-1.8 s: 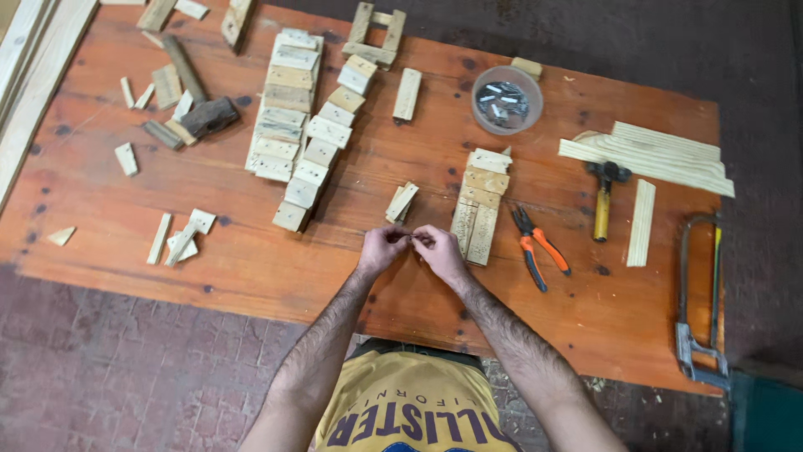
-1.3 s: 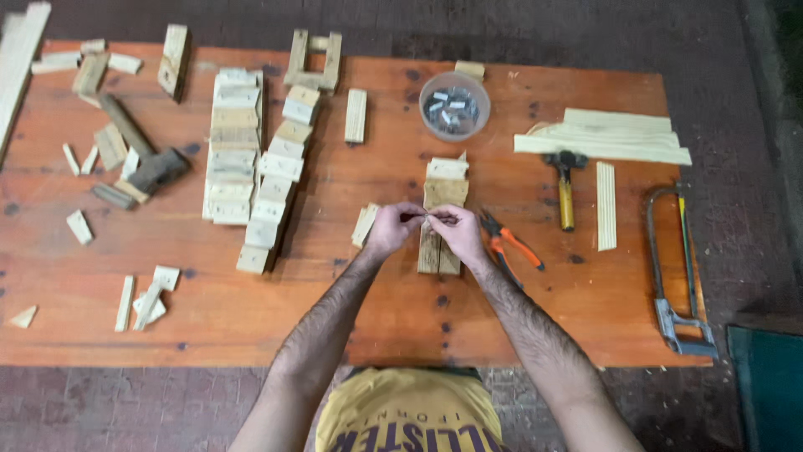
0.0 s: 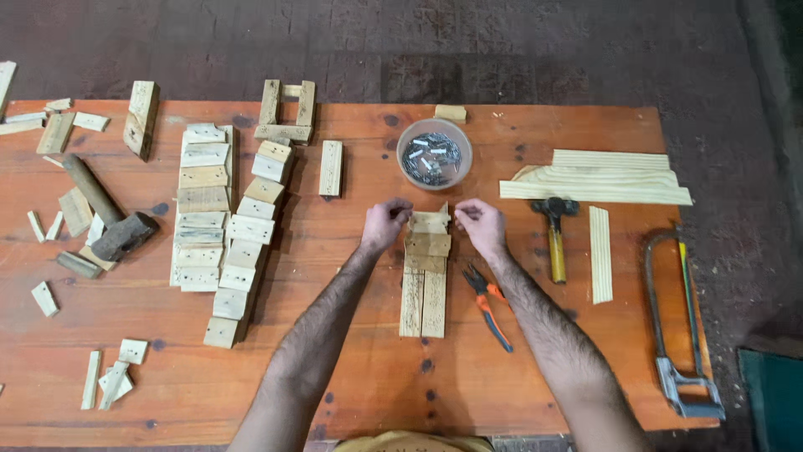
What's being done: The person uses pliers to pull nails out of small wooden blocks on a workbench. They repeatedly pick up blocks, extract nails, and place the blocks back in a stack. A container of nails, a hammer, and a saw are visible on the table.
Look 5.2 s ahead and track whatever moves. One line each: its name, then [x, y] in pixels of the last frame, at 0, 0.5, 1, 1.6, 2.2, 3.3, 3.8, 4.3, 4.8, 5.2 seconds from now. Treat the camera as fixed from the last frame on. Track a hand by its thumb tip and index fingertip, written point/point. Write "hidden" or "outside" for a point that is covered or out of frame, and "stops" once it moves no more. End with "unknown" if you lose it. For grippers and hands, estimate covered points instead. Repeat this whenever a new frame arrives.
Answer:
orange-handled pliers: [487, 299] [485, 293] [487, 302] [456, 310] [445, 300] [439, 306] [437, 308] [458, 310] [454, 311] [472, 294]
left hand: [409, 213]/[413, 205] [418, 280]/[419, 260] [419, 289]/[420, 271] [408, 311]/[413, 294] [409, 313]/[407, 287] [413, 303]/[428, 255] [412, 303]/[427, 255] [422, 306]/[424, 280] [424, 297]/[423, 295] [414, 290]/[414, 288]
right hand: [457, 213]/[456, 206] [478, 319]/[496, 283] [480, 321]/[500, 305] [445, 332]/[461, 303] [437, 323]/[454, 300] [437, 334]/[453, 303] [433, 338]/[450, 311] [451, 331]/[453, 314] [448, 337]/[439, 315] [460, 317]/[483, 294]

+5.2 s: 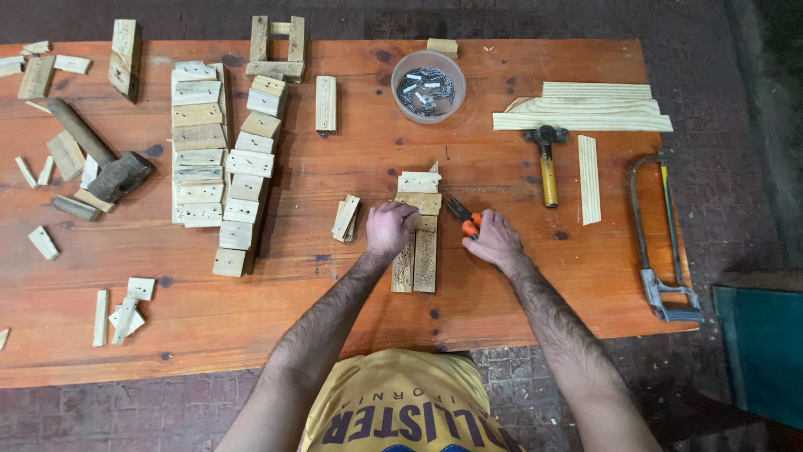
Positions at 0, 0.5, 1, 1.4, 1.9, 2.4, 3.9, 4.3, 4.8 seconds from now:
orange-handled pliers: [470, 223] [438, 225] [423, 224] [423, 224] [417, 220] [432, 223] [470, 214] [469, 212] [476, 199]
left hand: [417, 214]/[417, 213] [379, 212]/[377, 209] [398, 229]/[407, 200] [407, 231]/[411, 214] [405, 228]/[408, 215] [408, 223]/[401, 205] [383, 209]/[382, 207] [397, 182]/[404, 171] [426, 116]/[431, 111]
right hand: [461, 240]/[482, 219] [440, 245]/[447, 215] [427, 244]/[431, 216] [429, 242]/[430, 213] [419, 235]/[426, 211] [436, 239]/[435, 229] [465, 229]/[479, 206] [467, 231]/[479, 203] [471, 214]/[483, 189]

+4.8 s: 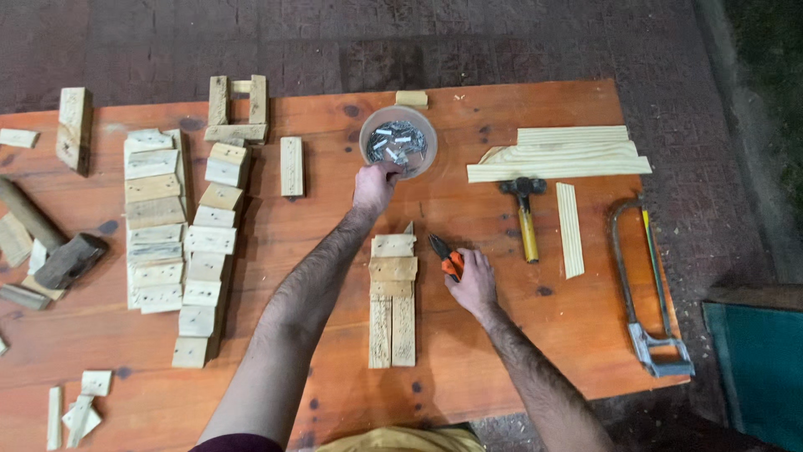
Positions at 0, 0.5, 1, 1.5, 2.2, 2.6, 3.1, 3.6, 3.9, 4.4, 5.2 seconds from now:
orange-handled pliers: [453, 262] [436, 206] [441, 231] [448, 273] [418, 288] [365, 289] [408, 277] [433, 283] [425, 285] stops
small tan wooden block: [391, 288] [391, 288] [391, 288] [394, 290] [376, 293] [314, 281] stops
left hand: [396, 175]/[402, 171] [400, 168]/[400, 163] [382, 222]/[386, 217] [390, 292]/[382, 276] [364, 308]/[363, 303] [303, 296]/[301, 290] [309, 289]/[308, 284] [391, 286]/[391, 269] [396, 284]/[392, 263] stops
right hand: [448, 278]/[459, 251] [432, 221]/[444, 196] [435, 247]/[448, 221] [444, 284]/[456, 263] [414, 302]/[425, 274] [361, 303]/[369, 272] [406, 283]/[403, 277] [443, 310]/[443, 270] [443, 311]/[437, 263] [438, 296]/[430, 267] [438, 310]/[437, 267]

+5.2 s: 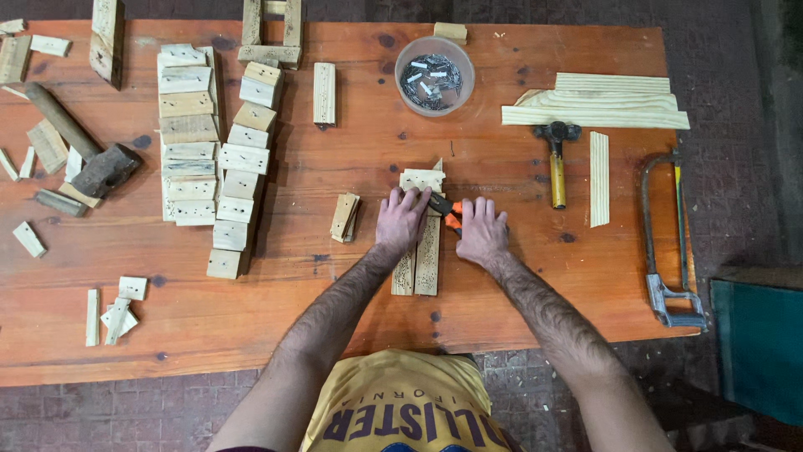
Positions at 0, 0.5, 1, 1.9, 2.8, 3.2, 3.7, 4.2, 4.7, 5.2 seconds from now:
orange-handled pliers: [454, 216] [453, 216] [451, 211] [460, 220] [505, 240] [446, 216] [420, 211] [416, 206] [413, 203] [447, 207]
left hand: [425, 215]/[428, 195] [424, 207]/[426, 185] [422, 190]/[424, 189] [432, 209]/[429, 209] [466, 217]/[468, 217] [388, 208]/[386, 201] [400, 215]/[388, 199] [403, 210]/[392, 205] [403, 208]/[393, 200] [409, 212]/[395, 204]
right hand: [464, 245]/[467, 202] [466, 242]/[469, 212] [472, 234]/[469, 204] [467, 245]/[455, 227] [502, 262]/[497, 244] [454, 249]/[455, 207] [435, 239]/[429, 197] [437, 228]/[426, 193] [435, 228]/[425, 199] [454, 234]/[449, 203]

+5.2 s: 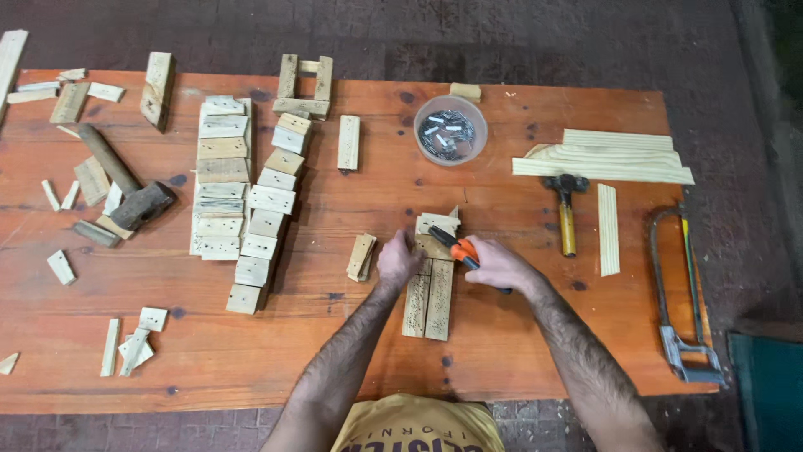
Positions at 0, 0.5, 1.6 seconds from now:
orange-handled pliers: [464, 252] [505, 271] [533, 265]
left hand: [425, 255]/[412, 247] [464, 256]/[465, 252] [416, 245]/[409, 243]
right hand: [471, 279]/[466, 249] [503, 293]/[506, 266] [515, 284]/[549, 264]

